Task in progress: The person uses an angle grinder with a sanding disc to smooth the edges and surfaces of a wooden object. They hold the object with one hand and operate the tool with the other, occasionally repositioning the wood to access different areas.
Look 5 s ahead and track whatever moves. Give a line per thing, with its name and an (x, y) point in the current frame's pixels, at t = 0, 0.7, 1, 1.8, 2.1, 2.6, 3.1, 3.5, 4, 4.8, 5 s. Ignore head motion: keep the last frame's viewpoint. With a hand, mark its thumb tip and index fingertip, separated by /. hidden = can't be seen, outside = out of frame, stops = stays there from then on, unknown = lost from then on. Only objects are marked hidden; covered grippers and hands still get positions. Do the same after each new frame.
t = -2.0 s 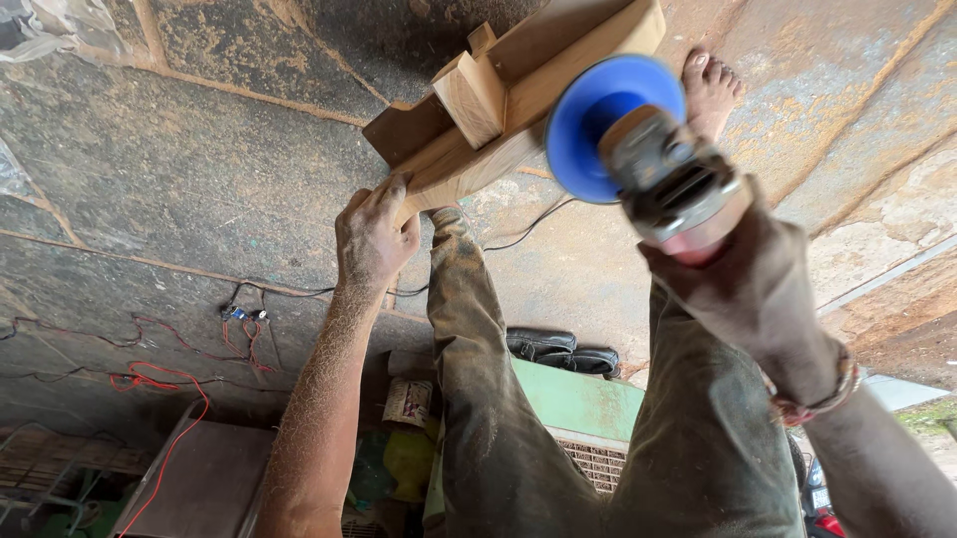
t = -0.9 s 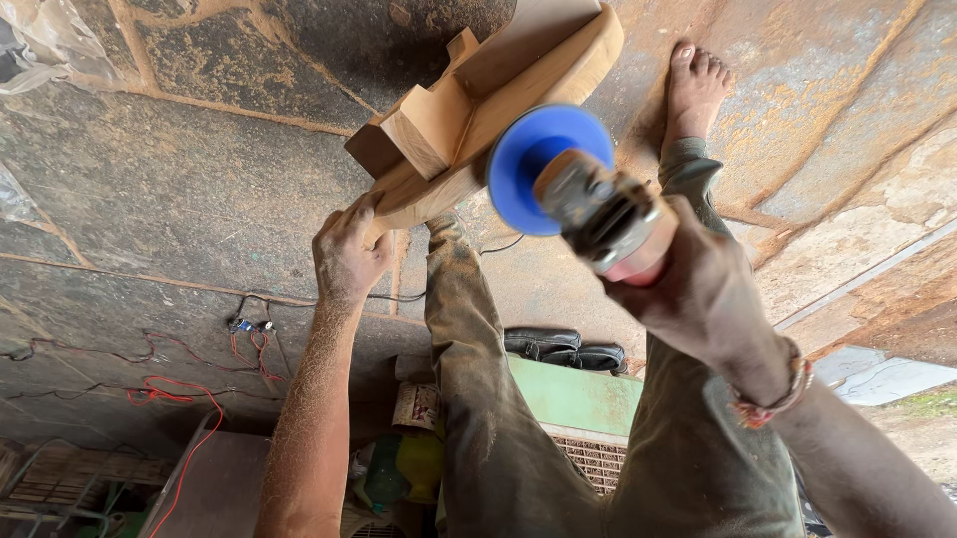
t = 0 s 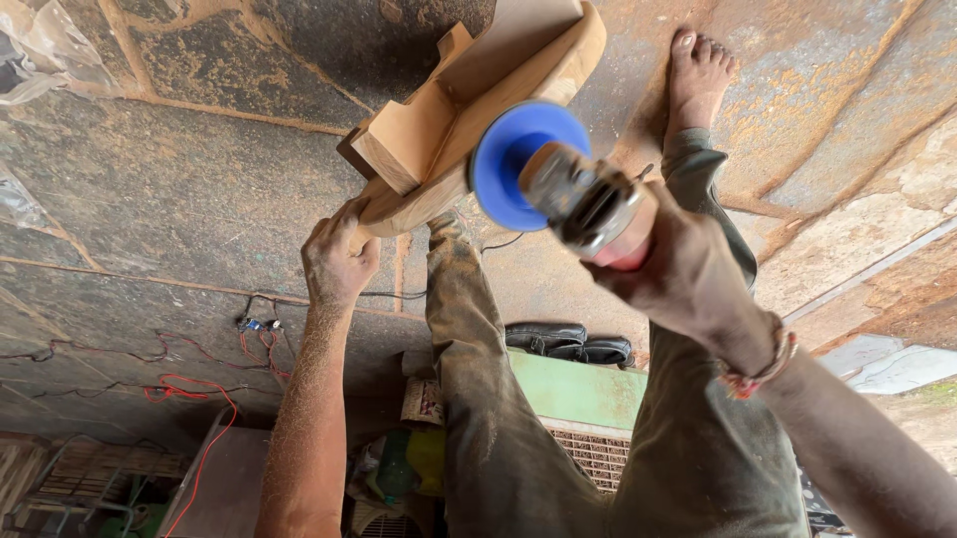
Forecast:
red angle grinder with blue disc: (589, 206) (714, 153) (572, 242) (702, 173) (585, 208) (637, 144) (624, 168) (600, 161) (673, 134) (644, 142) (674, 134)
carved wooden shelf piece: (464, 120) (447, 115) (450, 119) (431, 117) (431, 112) (432, 109) (430, 103) (429, 102) (439, 105) (441, 99) (442, 97)
left hand: (370, 233)/(361, 199) (385, 225)/(316, 180) (370, 233)/(325, 184) (391, 186)/(367, 177) (407, 168)/(382, 156) (408, 174)/(381, 157) (407, 171)/(378, 155) (403, 174)/(378, 159) (402, 172)/(374, 159) stops
right hand: (596, 265)/(620, 196) (671, 212)/(697, 172) (578, 297)/(610, 233) (660, 217)/(687, 178) (581, 266)/(618, 203) (607, 196)/(638, 138) (605, 227)/(626, 177) (580, 223)/(611, 156) (647, 152)/(643, 144) (617, 191)/(635, 143) (648, 159)/(648, 147)

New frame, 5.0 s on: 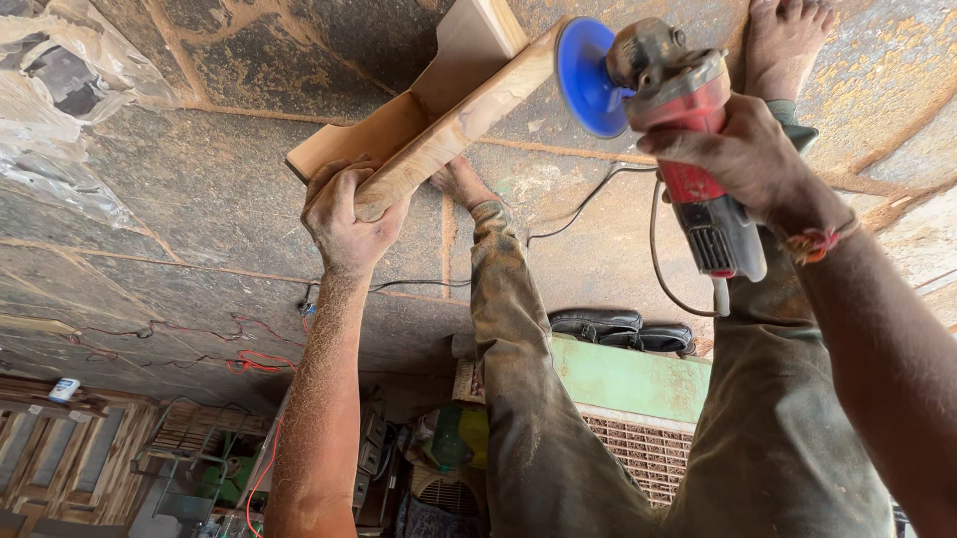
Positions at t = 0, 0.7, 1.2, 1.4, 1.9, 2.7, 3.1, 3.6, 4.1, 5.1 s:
red angle grinder with blue disc: (682, 123) (744, 144) (716, 161) (652, 140) (532, 157) (659, 80) (534, 147) (687, 69) (600, 112) (618, 109)
carved wooden shelf piece: (441, 108) (427, 76) (436, 53) (434, 54) (428, 49) (418, 47) (415, 48) (427, 40) (430, 47) (424, 48)
left hand: (405, 180)/(373, 174) (382, 183)/(358, 147) (392, 153)/(368, 111) (392, 149)/(370, 111) (412, 150)/(388, 98) (402, 143)/(380, 103) (401, 139)/(378, 94) (394, 135)/(374, 103) (420, 115)/(401, 63) (405, 121)/(378, 86)
right hand: (653, 152)/(657, 138) (716, 187)/(715, 157) (668, 222)/(695, 171) (614, 216)/(661, 137) (546, 216)/(579, 140) (622, 122)/(640, 91) (553, 209)/(578, 138) (656, 99)/(664, 83) (580, 177)/(615, 95) (601, 178)/(627, 101)

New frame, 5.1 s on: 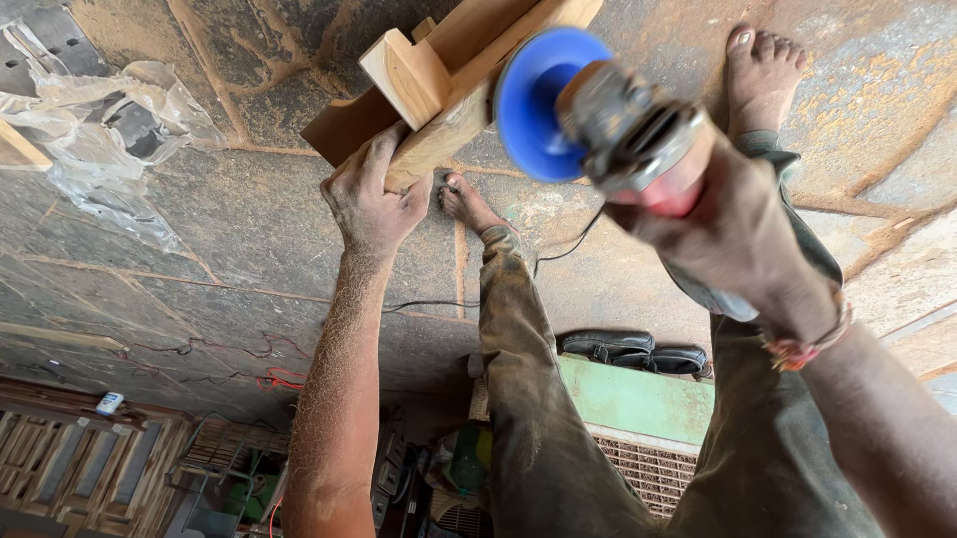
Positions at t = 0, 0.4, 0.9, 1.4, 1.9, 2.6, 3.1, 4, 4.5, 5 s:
red angle grinder with blue disc: (640, 146) (656, 114) (711, 123) (554, 205) (668, 122) (610, 137) (659, 122) (665, 120) (627, 130) (579, 185)
carved wooden shelf piece: (446, 87) (436, 91) (433, 94) (433, 90) (433, 88) (434, 74) (438, 63) (443, 52) stops
left hand: (426, 156)/(401, 124) (423, 164)/(396, 132) (419, 174)/(335, 132) (422, 144)/(392, 134) (419, 144)/(391, 135) (418, 144)/(385, 135) (413, 136)/(378, 123) (415, 132)/(380, 120) (412, 131)/(376, 117) (414, 132)/(376, 125)
right hand: (624, 214)/(649, 139) (632, 179)/(660, 109) (685, 170)/(711, 133) (560, 260)/(593, 187) (635, 157)/(656, 126) (590, 193)/(613, 128) (631, 179)/(654, 125) (631, 177)/(659, 126) (608, 192)/(631, 133) (583, 241)/(612, 179)

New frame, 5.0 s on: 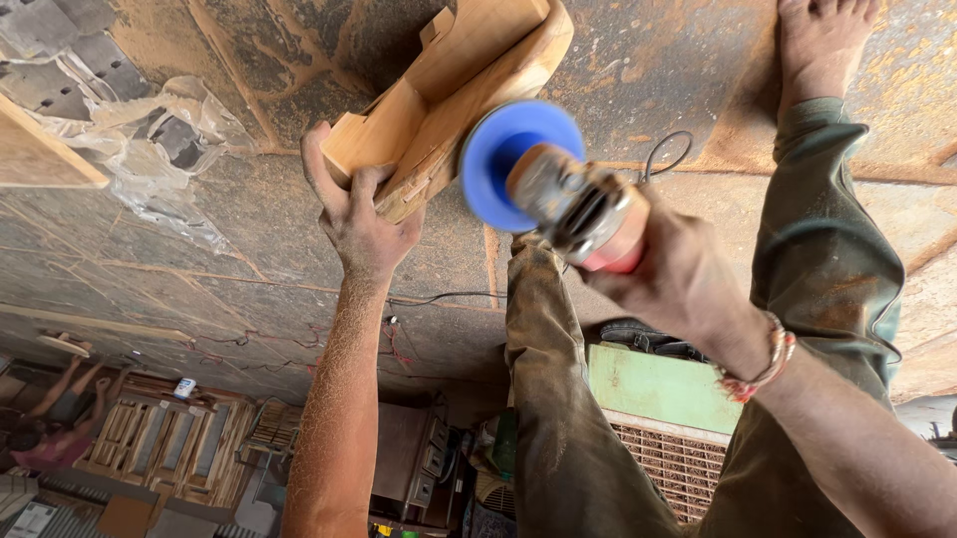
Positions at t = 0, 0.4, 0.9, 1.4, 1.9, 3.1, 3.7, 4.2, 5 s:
red angle grinder with blue disc: (580, 212) (656, 128) (691, 111) (669, 108) (683, 117) (714, 93) (749, 170) (630, 180) (546, 132)
carved wooden shelf piece: (446, 102) (441, 107) (448, 103) (446, 102) (448, 101) (393, 103) (433, 96) (451, 95) (456, 91)
left hand: (422, 175)/(386, 173) (425, 179)/(389, 172) (421, 184)/(385, 175) (422, 183)/(387, 173) (420, 187)/(386, 175) (429, 149)/(403, 109) (408, 202)/(383, 173) (406, 197)/(385, 167) (425, 182)/(403, 148)
right hand: (588, 266)/(612, 204) (636, 175)/(654, 130) (664, 150)/(664, 130) (650, 159)/(665, 112) (657, 152)/(654, 131) (693, 117)/(689, 108) (718, 228)/(718, 188) (599, 245)/(644, 155) (544, 193)/(572, 111)

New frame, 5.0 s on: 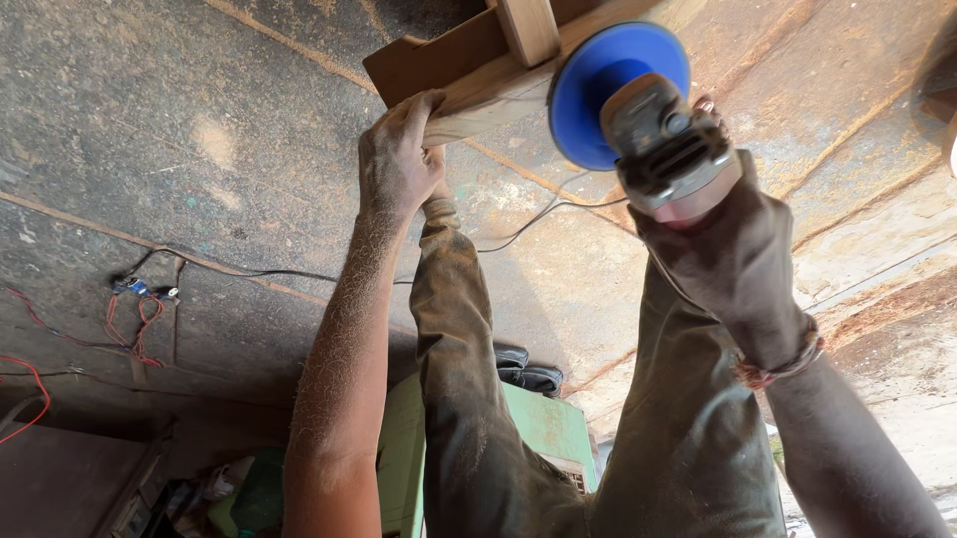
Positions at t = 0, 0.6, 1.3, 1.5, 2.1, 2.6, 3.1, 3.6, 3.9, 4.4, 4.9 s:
red angle grinder with blue disc: (667, 155) (679, 147) (776, 85) (795, 88) (693, 125) (775, 112) (716, 116) (768, 125) (671, 147) (756, 113) (726, 135)
carved wooden shelf piece: (516, 66) (510, 52) (511, 49) (513, 48) (502, 58) (507, 56) (509, 56) (538, 49) (537, 52) (556, 58) (555, 51)
left hand: (435, 143)/(432, 97) (432, 131)/(430, 90) (429, 138)/(425, 93) (429, 137)/(425, 96) (422, 137)/(417, 99) (441, 135)/(432, 95) (468, 137)/(458, 91) (470, 115)/(431, 60) (445, 30)/(427, 31) (452, 39)/(437, 39) (456, 38)/(440, 36)
right hand: (638, 209)/(701, 148) (655, 202)/(708, 148) (736, 117)/(745, 88) (760, 118)/(766, 86) (666, 189)/(716, 125) (726, 168)/(762, 115) (678, 178)/(706, 135) (733, 161)/(742, 125) (667, 222)/(703, 146) (738, 127)/(726, 117) (687, 191)/(715, 146)

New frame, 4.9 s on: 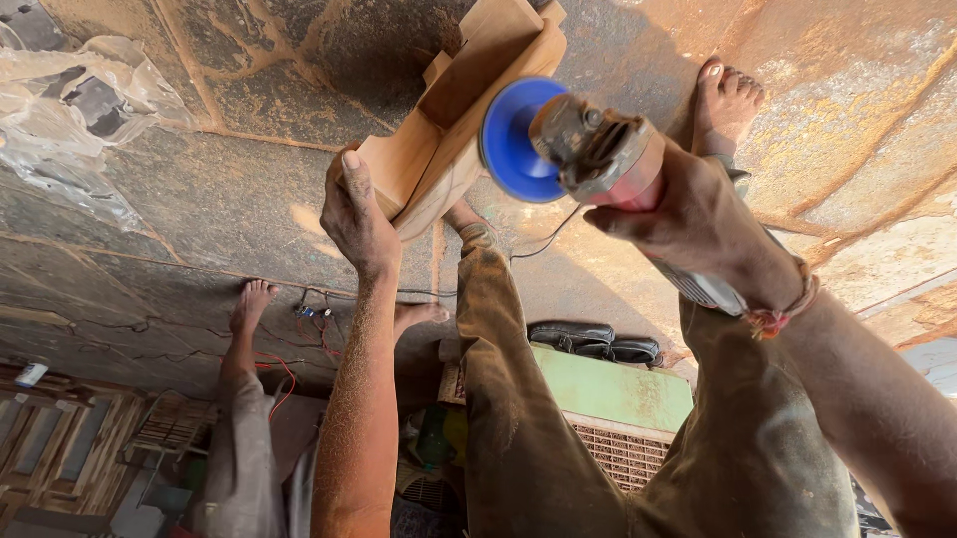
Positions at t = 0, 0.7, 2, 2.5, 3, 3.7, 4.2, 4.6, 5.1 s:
red angle grinder with blue disc: (604, 161) (648, 165) (647, 157) (675, 112) (663, 228) (682, 230) (639, 209) (619, 235) (591, 297)
carved wooden shelf piece: (452, 126) (457, 120) (451, 121) (452, 124) (464, 147) (458, 187) stops
left hand: (351, 157)/(360, 145) (347, 156)/(357, 143) (349, 163)/(360, 155) (370, 172)/(356, 152) (369, 189)/(361, 168) (439, 268)/(423, 233) (451, 273)/(434, 236) stops
right hand: (590, 217)/(590, 176) (627, 209)/(628, 166) (628, 198)/(626, 166) (642, 105)/(639, 114) (647, 267)/(642, 239) (664, 241)/(663, 239) (625, 208)/(624, 205) (598, 244)/(604, 237) (572, 330)/(588, 296)

